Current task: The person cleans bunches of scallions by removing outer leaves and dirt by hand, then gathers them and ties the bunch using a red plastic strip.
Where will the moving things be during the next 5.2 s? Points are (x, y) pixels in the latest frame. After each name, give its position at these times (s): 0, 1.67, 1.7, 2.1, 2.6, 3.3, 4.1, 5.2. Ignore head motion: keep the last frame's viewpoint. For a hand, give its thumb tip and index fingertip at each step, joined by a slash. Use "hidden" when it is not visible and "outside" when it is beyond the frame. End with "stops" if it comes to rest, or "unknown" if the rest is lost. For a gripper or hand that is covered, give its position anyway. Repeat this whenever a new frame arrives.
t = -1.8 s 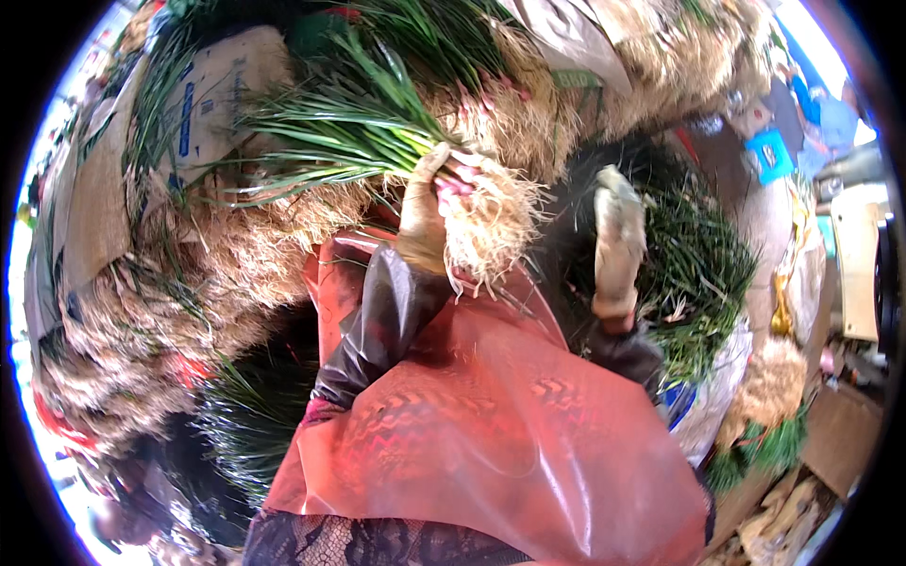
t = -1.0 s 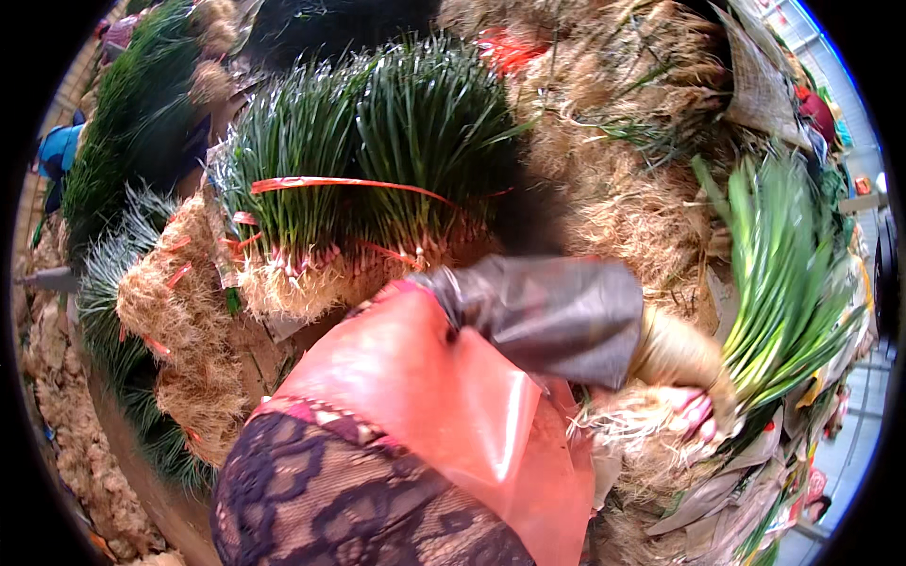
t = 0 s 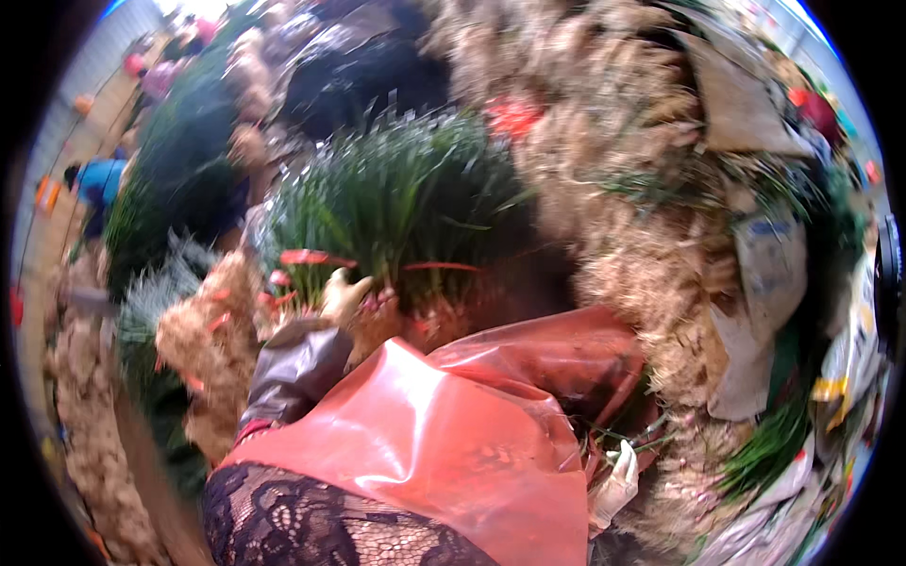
gathered bunch of scallions: hidden (702, 382) (699, 383) (692, 388) (699, 390) (682, 406) (666, 406) (704, 402)
left hand: (363, 280)/(353, 274) (678, 399)/(660, 416) (678, 397)/(657, 416) (680, 415)/(677, 425) (684, 406)/(686, 415) (662, 430)/(655, 442) (652, 440)/(645, 443) (690, 421)/(667, 432)
right hand: (622, 454)/(624, 441) (694, 442)/(693, 460) (718, 433)/(715, 452) (687, 410)/(683, 404) (673, 441)/(672, 454) (683, 432)/(680, 435) (678, 434)/(690, 428) (673, 451)/(660, 456)

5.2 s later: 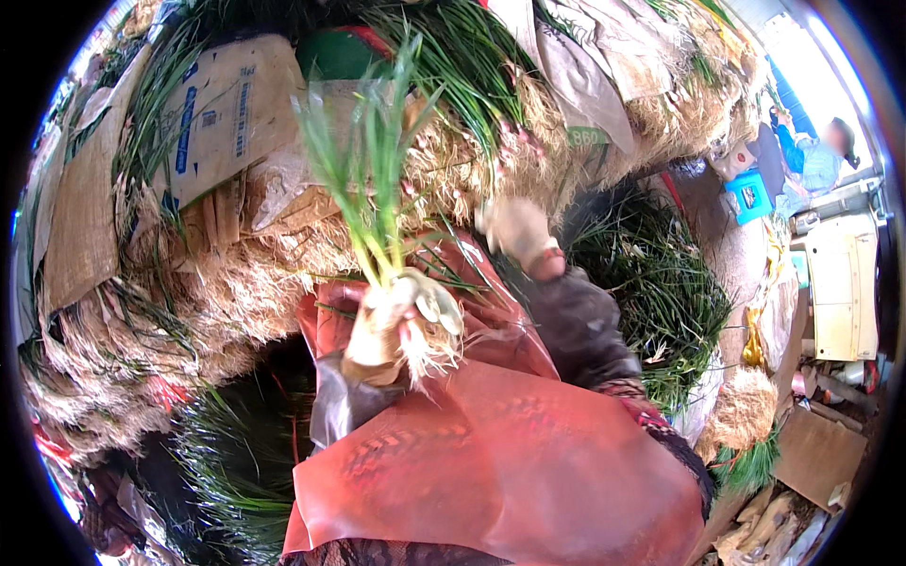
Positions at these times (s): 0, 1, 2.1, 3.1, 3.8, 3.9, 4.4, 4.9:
gathered bunch of scallions: (382, 248) (362, 279) (387, 225) (400, 240) (399, 234) (396, 236) (385, 250) (420, 227)
left hand: (402, 276)/(416, 300) (384, 305)/(399, 311) (431, 233)/(458, 240) (437, 250)/(448, 255) (440, 243)/(451, 252) (431, 244)/(440, 256) (428, 251)/(445, 273) (460, 242)/(473, 237)
right hand: (481, 212)/(488, 222) (451, 241)/(446, 243) (568, 195)/(547, 188) (450, 205)/(450, 204) (416, 211)/(416, 210) (423, 201)/(429, 196) (483, 215)/(498, 204) (499, 191)/(485, 189)

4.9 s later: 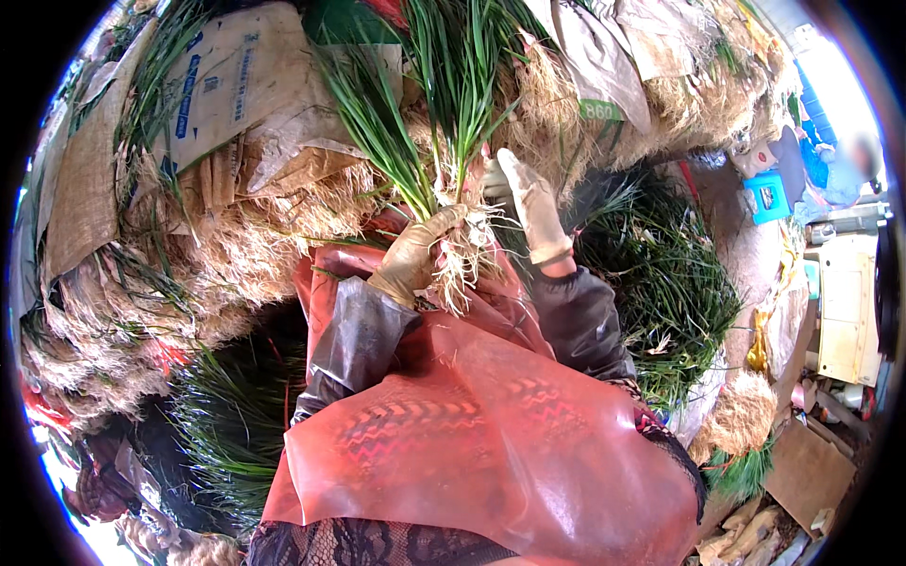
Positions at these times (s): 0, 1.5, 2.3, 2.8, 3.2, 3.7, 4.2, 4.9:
gathered bunch of scallions: (416, 191) (405, 163) (399, 178) (378, 180) (378, 191) (365, 198) (398, 195) (319, 215)
left hand: (457, 209)/(472, 205) (433, 168)/(441, 184) (425, 191)/(432, 213) (396, 199)/(425, 193) (402, 200)/(425, 193) (392, 218)/(410, 213) (432, 223)/(441, 235) (344, 236)/(363, 222)
right hand: (503, 158)/(489, 156) (451, 183)/(452, 172) (446, 200)/(446, 196) (464, 161)/(452, 170) (485, 138)/(474, 149) (507, 141)/(494, 160) (441, 174)/(449, 174) (536, 131)/(528, 128)

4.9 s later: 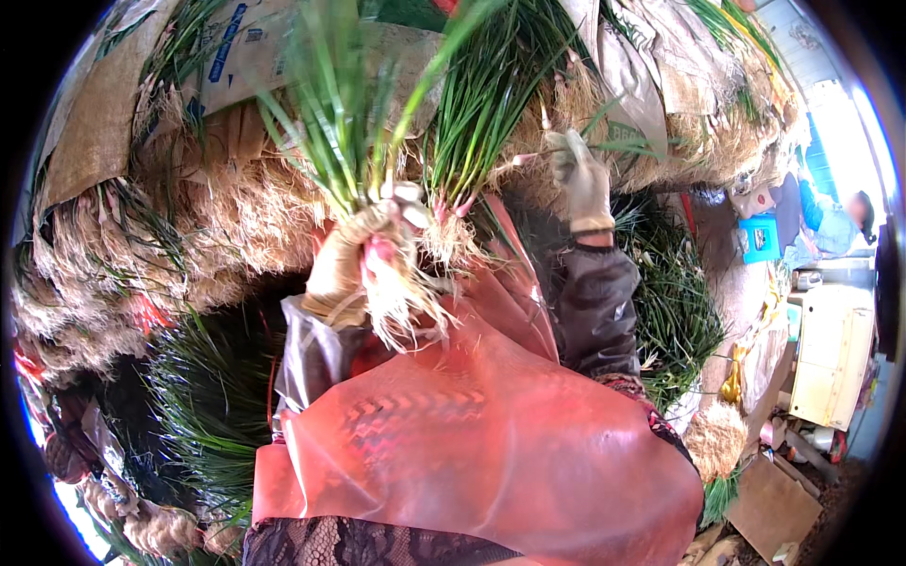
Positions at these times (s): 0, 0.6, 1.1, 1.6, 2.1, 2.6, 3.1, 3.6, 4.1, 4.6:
gathered bunch of scallions: (361, 181) (419, 189) (421, 193) (382, 204) (378, 200) (409, 200) (360, 195) (419, 196) (428, 200) (418, 201)
small clump of uncleaned scallions: (464, 156) hidden hidden (464, 156) (460, 163) (460, 163) (450, 149) (479, 144) stops
left hand: (385, 207)/(404, 197) (449, 222)/(452, 224) (448, 228)/(459, 232) (423, 232)/(428, 218) (414, 235)/(421, 216) (450, 228)/(449, 224) (378, 222)/(396, 198) (450, 220)/(468, 219) (461, 225)/(469, 225) (451, 220)/(464, 220)
right hand: (568, 143)/(559, 139) (446, 198)/(455, 194) (487, 157)/(484, 168) (462, 185)/(459, 185) (535, 197)/(537, 190) (444, 190)/(449, 187) (428, 191)/(444, 187) (469, 184)/(453, 181) (479, 176)/(478, 174) (534, 171)/(523, 176)

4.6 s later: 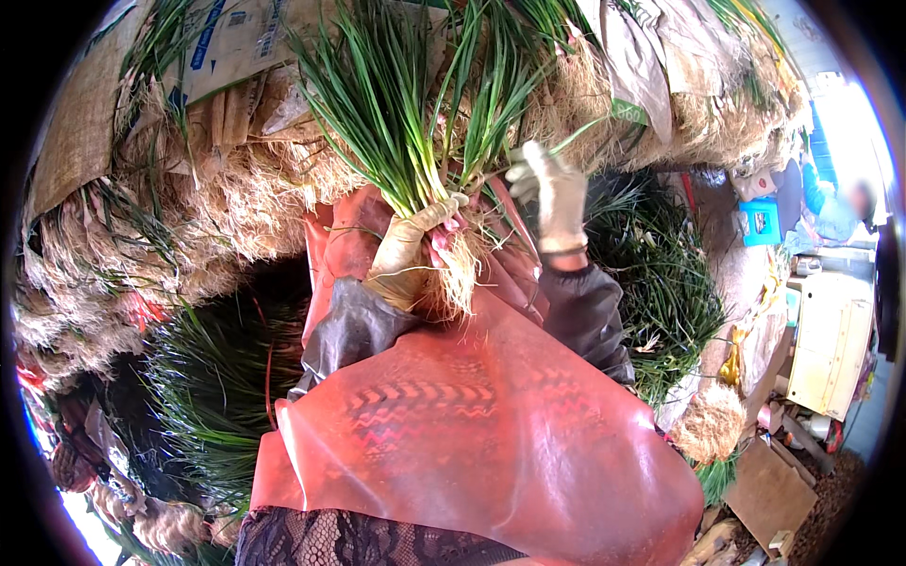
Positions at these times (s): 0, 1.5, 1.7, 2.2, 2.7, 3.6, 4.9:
gathered bunch of scallions: (413, 181) (410, 173) (408, 170) (425, 176) (402, 186) (487, 134) (458, 163)
left hand: (448, 200)/(462, 200) (440, 192)/(450, 171) (428, 201)/(441, 179) (460, 202)/(464, 206) (432, 214)/(445, 218) (521, 159)/(540, 154) (483, 193)/(498, 203)
right hand: (535, 148)/(523, 154) (565, 151)/(594, 144) (578, 151)/(588, 148) (494, 152)/(478, 152) (494, 151)/(472, 167) (589, 203)/(600, 170) (506, 143)/(506, 143)

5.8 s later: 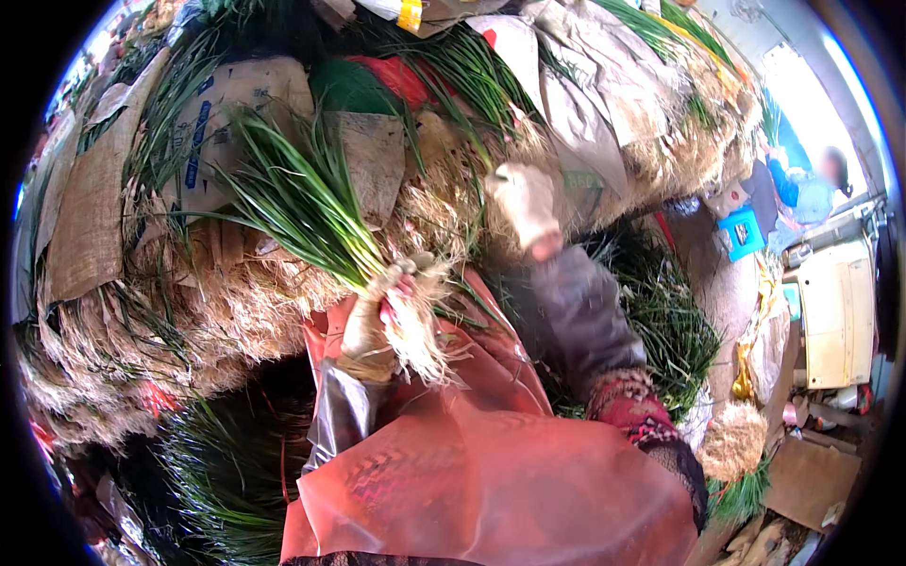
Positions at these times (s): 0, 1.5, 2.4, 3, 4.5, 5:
gathered bunch of scallions: (357, 258) (362, 235) (308, 270) (343, 290) (361, 274) (378, 279)
large clump of uncleaned scallions: (488, 88) (488, 88) (404, 130) (468, 126) (460, 140) (460, 140)
left hand: (388, 268)/(405, 259) (392, 259)/(406, 255) (332, 299)/(348, 291) (373, 307)/(386, 291) (398, 297)/(412, 281) (413, 297)/(420, 284)
right hand: (488, 180)/(497, 182) (498, 248)/(494, 226) (474, 172)/(491, 134) (465, 164)/(484, 166) (449, 202)/(442, 207) (414, 249)/(421, 233)

